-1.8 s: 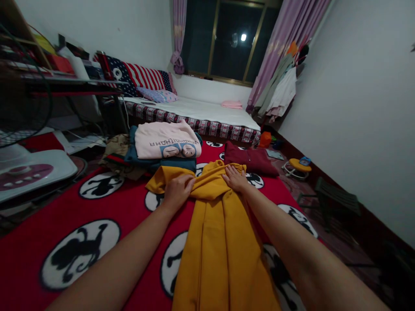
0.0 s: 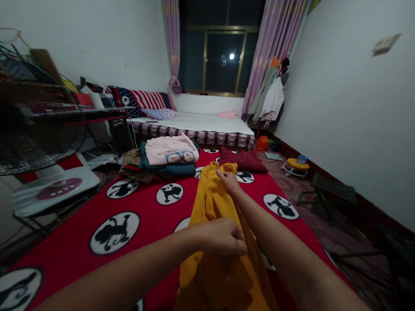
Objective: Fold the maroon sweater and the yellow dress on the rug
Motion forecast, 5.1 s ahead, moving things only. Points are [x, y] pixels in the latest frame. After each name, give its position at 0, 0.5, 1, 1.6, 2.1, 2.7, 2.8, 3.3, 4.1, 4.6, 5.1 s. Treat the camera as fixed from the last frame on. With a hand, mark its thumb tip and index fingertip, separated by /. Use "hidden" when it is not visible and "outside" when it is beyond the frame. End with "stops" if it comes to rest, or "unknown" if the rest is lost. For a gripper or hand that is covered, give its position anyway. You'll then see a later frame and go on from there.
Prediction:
yellow dress: [217, 216] [221, 237] [220, 233] [221, 235] [221, 232] [221, 236] [220, 233] [220, 238] [212, 223] [212, 221] [211, 224]
left hand: [240, 253]/[232, 253] [209, 229]/[211, 220] [215, 256]/[221, 248] [199, 275]/[214, 282] [212, 240]/[214, 236] [205, 267]/[214, 268] [204, 271]/[210, 278] [221, 225]/[221, 208] [203, 167]/[206, 165] [212, 171]/[212, 168] [210, 162]/[207, 165]
right hand: [218, 172]/[219, 181] [230, 191]/[230, 187] [236, 246]/[229, 219] [243, 276]/[227, 275] [236, 241]/[231, 240] [237, 256]/[230, 239] [238, 259]/[229, 243] [225, 241]/[222, 216] [216, 214]/[214, 198] [217, 213]/[214, 198] unknown

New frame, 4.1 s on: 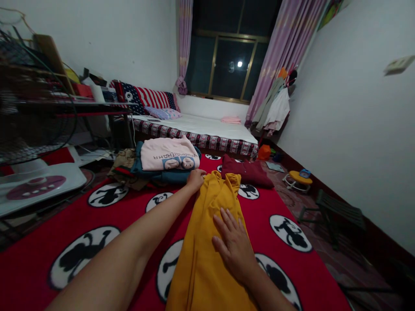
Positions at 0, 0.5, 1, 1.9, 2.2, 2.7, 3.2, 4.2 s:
yellow dress: [209, 246] [209, 243] [207, 245] [209, 247] [211, 254] [220, 259] [225, 254] [219, 273]
left hand: [203, 176]/[207, 174] [213, 181]/[213, 177] [212, 170]/[208, 173] [211, 202]/[214, 201] [202, 219]/[210, 214] [215, 226]/[217, 218] [227, 236]/[231, 228] [180, 272]/[203, 266]

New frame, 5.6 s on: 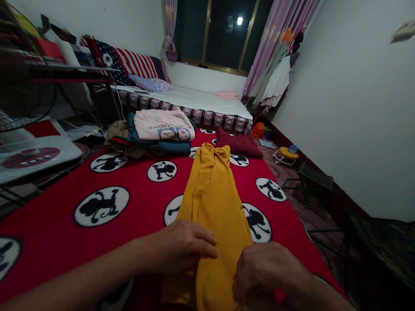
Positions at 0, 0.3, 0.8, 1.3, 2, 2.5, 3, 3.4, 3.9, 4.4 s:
yellow dress: [217, 220] [214, 215] [214, 213] [211, 216] [216, 174] [215, 176] stops
left hand: [201, 255]/[220, 258] [203, 228]/[210, 222] [176, 216]/[197, 215] [185, 237]/[202, 243] [203, 155]/[203, 160] [199, 172]/[200, 159] [225, 174]/[221, 166] stops
right hand: [244, 296]/[241, 304] [229, 196]/[229, 190] [250, 221]/[236, 212] [238, 240]/[218, 237] [237, 164]/[232, 165] [232, 172]/[234, 159] [243, 190]/[245, 196] [234, 201]/[236, 201] [247, 206]/[247, 209] [243, 191]/[243, 195]

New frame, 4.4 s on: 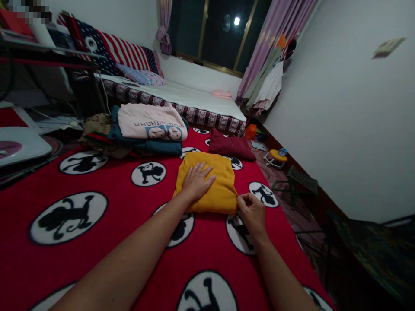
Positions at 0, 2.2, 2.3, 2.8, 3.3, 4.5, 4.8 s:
right hand: [237, 198]/[236, 202] [219, 161]/[221, 163] [224, 153]/[225, 153] [243, 208]/[233, 195] [216, 189]/[215, 175] [215, 194]/[213, 182] [215, 194]/[213, 182]

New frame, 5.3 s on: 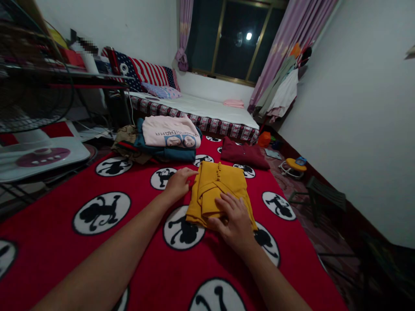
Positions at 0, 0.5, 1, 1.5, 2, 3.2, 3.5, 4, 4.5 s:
yellow dress: [219, 194] [223, 192] [237, 176] [224, 217] [222, 217] [236, 228] [235, 228] [234, 228] [235, 224]
left hand: [190, 180]/[200, 174] [198, 182]/[212, 186] [222, 190]/[226, 185] [201, 203]/[198, 193] [208, 192]/[206, 180] [208, 194]/[203, 197] [215, 187]/[210, 174] [238, 203]/[234, 184] [222, 227]/[217, 202]
right hand: [212, 217]/[216, 200] [217, 208]/[210, 202] [250, 177]/[241, 177] [262, 221]/[262, 216] [244, 200]/[248, 194] [252, 202]/[253, 192] [247, 185]/[244, 184] [237, 191]/[236, 181] [255, 215]/[258, 202]

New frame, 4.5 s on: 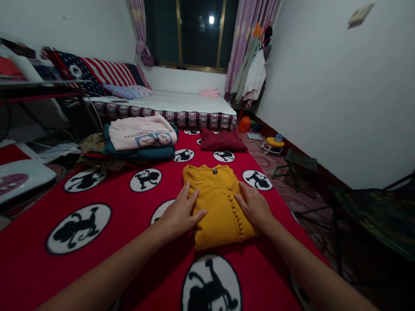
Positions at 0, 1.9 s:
yellow dress: [219, 206] [219, 137]
left hand: [206, 210]/[200, 190] [195, 184]/[200, 180]
right hand: [236, 193]/[237, 182] [229, 134]/[232, 137]

